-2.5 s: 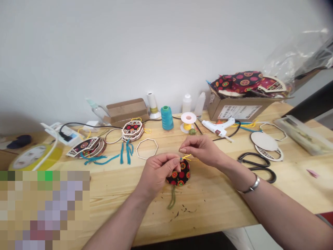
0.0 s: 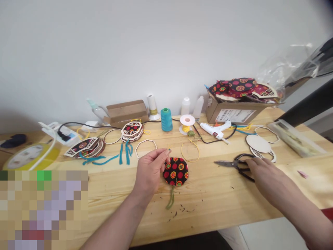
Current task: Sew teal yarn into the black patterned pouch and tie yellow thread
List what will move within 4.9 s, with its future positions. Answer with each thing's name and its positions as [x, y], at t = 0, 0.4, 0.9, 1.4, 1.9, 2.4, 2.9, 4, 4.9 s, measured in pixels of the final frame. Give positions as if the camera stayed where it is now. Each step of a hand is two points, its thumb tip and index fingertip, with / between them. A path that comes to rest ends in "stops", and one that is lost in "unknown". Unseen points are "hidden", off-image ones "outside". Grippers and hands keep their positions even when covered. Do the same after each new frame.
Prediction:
black-handled scissors: [242, 166] [234, 149] [246, 154] stops
thin yellow cord: [190, 150] [190, 150] [190, 150] [190, 150] [178, 146] [181, 146] stops
left hand: [170, 151]/[171, 151] [169, 151]/[171, 151] [170, 151]/[171, 152] [171, 151]/[172, 153] [174, 154]/[176, 157] [175, 154]/[176, 161] [175, 153]/[175, 165] [176, 157]/[178, 154] [176, 155]/[175, 157]
right hand: [259, 172]/[246, 166] [244, 160]/[238, 160] unknown

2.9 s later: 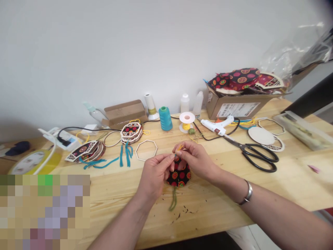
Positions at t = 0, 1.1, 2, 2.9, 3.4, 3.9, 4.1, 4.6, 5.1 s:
thin yellow cord: [180, 147] [181, 146] [181, 146] [184, 145] [188, 141] [179, 149] [176, 152] [186, 144] [187, 144]
left hand: [175, 154]/[175, 166] [176, 158]/[178, 155] [176, 155]/[176, 158] [170, 152]/[170, 154] [178, 159]/[181, 158] [170, 154]/[173, 154] [169, 151]/[171, 153] stops
right hand: [175, 151]/[176, 154] [177, 150]/[179, 155] [176, 152]/[177, 156] [178, 161]/[176, 164] [182, 155]/[179, 157] [179, 152]/[178, 158] [175, 157]/[179, 167] [176, 165]/[172, 166] [178, 167]/[176, 165]

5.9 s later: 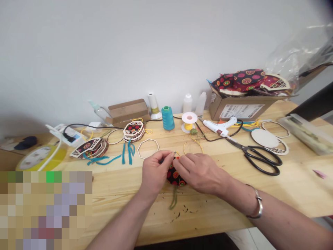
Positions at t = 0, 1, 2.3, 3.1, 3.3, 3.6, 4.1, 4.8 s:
thin yellow cord: [189, 144] [186, 145] [189, 144] [187, 158] [181, 155] [179, 152] [180, 151] [181, 150]
right hand: [180, 166]/[180, 167] [176, 160]/[181, 171] [182, 164]/[181, 166] [179, 154]/[177, 153] [180, 154]/[176, 153] [177, 157]/[173, 156] [177, 154]/[174, 158] [175, 155]/[174, 151]

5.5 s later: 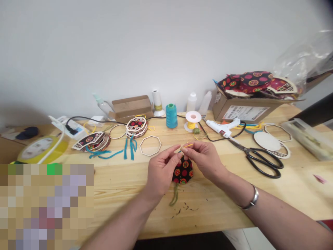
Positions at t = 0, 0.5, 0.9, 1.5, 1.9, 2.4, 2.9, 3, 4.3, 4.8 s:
left hand: [180, 154]/[180, 145] [181, 153]/[182, 154] [176, 149]/[177, 150] [176, 150]/[177, 150] [183, 158]/[189, 157] [180, 153]/[181, 152] [175, 149]/[176, 150] [175, 150]/[176, 151] [179, 153]/[179, 152] [175, 151]/[177, 150]
right hand: [181, 148]/[182, 153] [181, 149]/[182, 153] [177, 154]/[175, 154] [183, 160]/[178, 159] [189, 152]/[183, 154] [183, 151]/[181, 157] [182, 159]/[177, 163] [182, 160]/[177, 163] [186, 151]/[183, 155] [183, 157]/[178, 159]

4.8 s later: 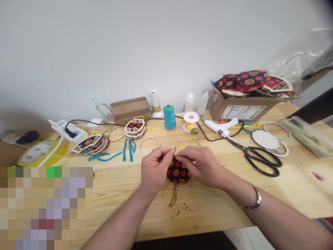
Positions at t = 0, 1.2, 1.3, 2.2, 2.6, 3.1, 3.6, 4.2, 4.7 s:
thin yellow cord: [183, 145] [190, 157] [188, 155] [187, 144] [185, 144] [183, 145] [183, 147] [184, 146] [186, 146]
small green bead: [175, 148] [181, 154] [182, 154] [177, 150] [177, 150] [178, 152] stops
left hand: [173, 152]/[175, 151] [182, 159]/[185, 159] [180, 157]/[182, 156] [175, 154]/[178, 154] [176, 152]/[177, 151] [178, 154]/[179, 154] [178, 155]/[179, 156] [180, 154]/[182, 156] [176, 153]/[179, 156]
right hand: [180, 158]/[176, 160] [187, 151]/[183, 154] [186, 151]/[183, 155] [181, 159]/[176, 165] [179, 159]/[174, 163] [182, 148]/[182, 148] [183, 144]/[181, 150] [179, 151]/[182, 155] [180, 150]/[184, 155]

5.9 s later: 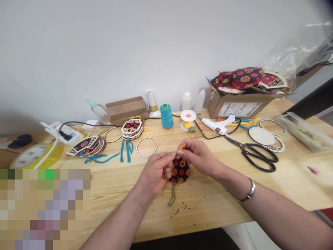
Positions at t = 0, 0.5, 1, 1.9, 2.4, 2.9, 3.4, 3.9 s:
thin yellow cord: [183, 146] [183, 146] [183, 145] [187, 142] [191, 140] [188, 158] [181, 148] [181, 151]
small green bead: hidden hidden hidden [171, 148] [176, 152] [181, 156] [172, 148] [171, 149]
left hand: [176, 153]/[175, 160] [177, 155]/[174, 160] [175, 153]/[177, 155] [171, 150]/[171, 151] [177, 157]/[181, 156] [179, 158]/[181, 157] [170, 150]/[171, 150] [170, 151]/[171, 151]
right hand: [177, 151]/[179, 155] [178, 151]/[179, 154] [178, 150]/[178, 154] [177, 157]/[173, 159] [183, 156]/[179, 157] [182, 150]/[179, 155] [178, 155]/[177, 161] [177, 157]/[181, 166]

